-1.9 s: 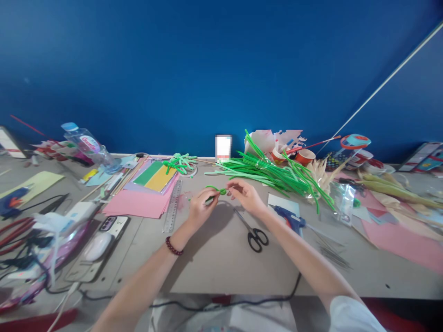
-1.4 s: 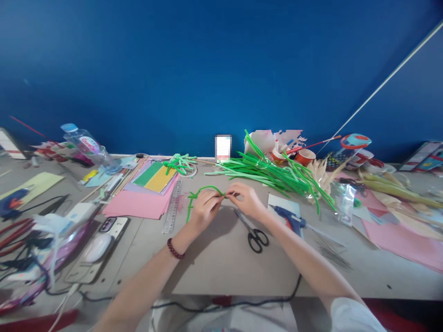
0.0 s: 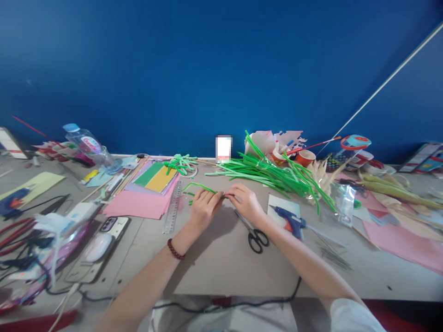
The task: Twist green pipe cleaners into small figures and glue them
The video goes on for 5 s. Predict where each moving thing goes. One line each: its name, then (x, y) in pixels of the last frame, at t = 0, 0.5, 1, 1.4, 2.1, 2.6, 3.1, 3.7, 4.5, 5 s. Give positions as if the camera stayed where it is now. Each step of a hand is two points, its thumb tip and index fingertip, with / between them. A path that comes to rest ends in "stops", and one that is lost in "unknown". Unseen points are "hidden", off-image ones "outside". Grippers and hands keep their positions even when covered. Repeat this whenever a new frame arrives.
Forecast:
knotted green pipe cleaner bundle: (213, 192) (214, 193) (218, 195) (219, 196) (221, 197) (222, 195) (218, 197) (216, 200) (224, 191) (223, 194)

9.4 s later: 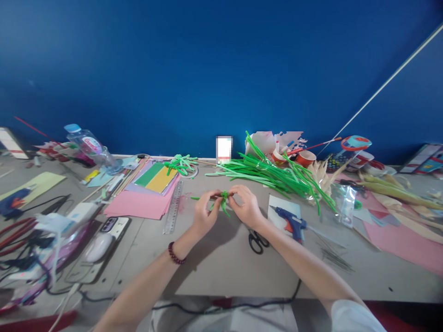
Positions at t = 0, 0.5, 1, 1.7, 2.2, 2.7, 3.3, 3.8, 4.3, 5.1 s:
knotted green pipe cleaner bundle: (224, 198) (224, 196) (223, 196) (224, 197) (224, 196) (225, 198) (221, 211) stops
left hand: (220, 200)/(221, 196) (220, 200)/(223, 199) (216, 197)/(219, 198) (221, 200)/(221, 200) (220, 199)/(220, 200) (223, 199)/(224, 195) (225, 200)/(226, 208) (225, 203)/(223, 213) (225, 205)/(217, 214) (226, 201)/(224, 209)

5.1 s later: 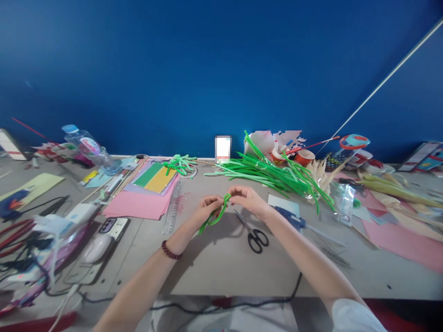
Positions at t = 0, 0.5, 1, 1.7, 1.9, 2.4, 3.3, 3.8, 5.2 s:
knotted green pipe cleaner bundle: (219, 211) (224, 207) (220, 211) (220, 202) (220, 201) (222, 201) (218, 209) (221, 211) (225, 212)
left hand: (225, 201)/(224, 209) (225, 201)/(226, 205) (224, 197)/(226, 200) (225, 197)/(222, 195) (224, 198)/(222, 193) (226, 200)/(223, 198) (220, 194)/(216, 192) (222, 196)/(221, 196) (224, 199)/(222, 198)

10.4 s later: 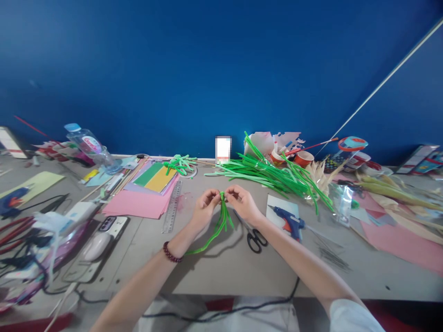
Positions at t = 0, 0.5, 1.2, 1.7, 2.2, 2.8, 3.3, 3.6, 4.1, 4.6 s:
knotted green pipe cleaner bundle: (224, 212) (216, 211) (222, 212) (220, 212) (219, 213) (217, 205) (216, 206) (216, 206) (220, 213) (215, 215)
left hand: (223, 196)/(220, 198) (221, 195)/(222, 197) (225, 200)/(229, 204) (228, 201)/(228, 204) (226, 199)/(228, 205) (225, 203)/(226, 206) (224, 203)/(226, 205) (225, 203)/(227, 202) (226, 203)/(229, 202) (221, 195)/(222, 204)

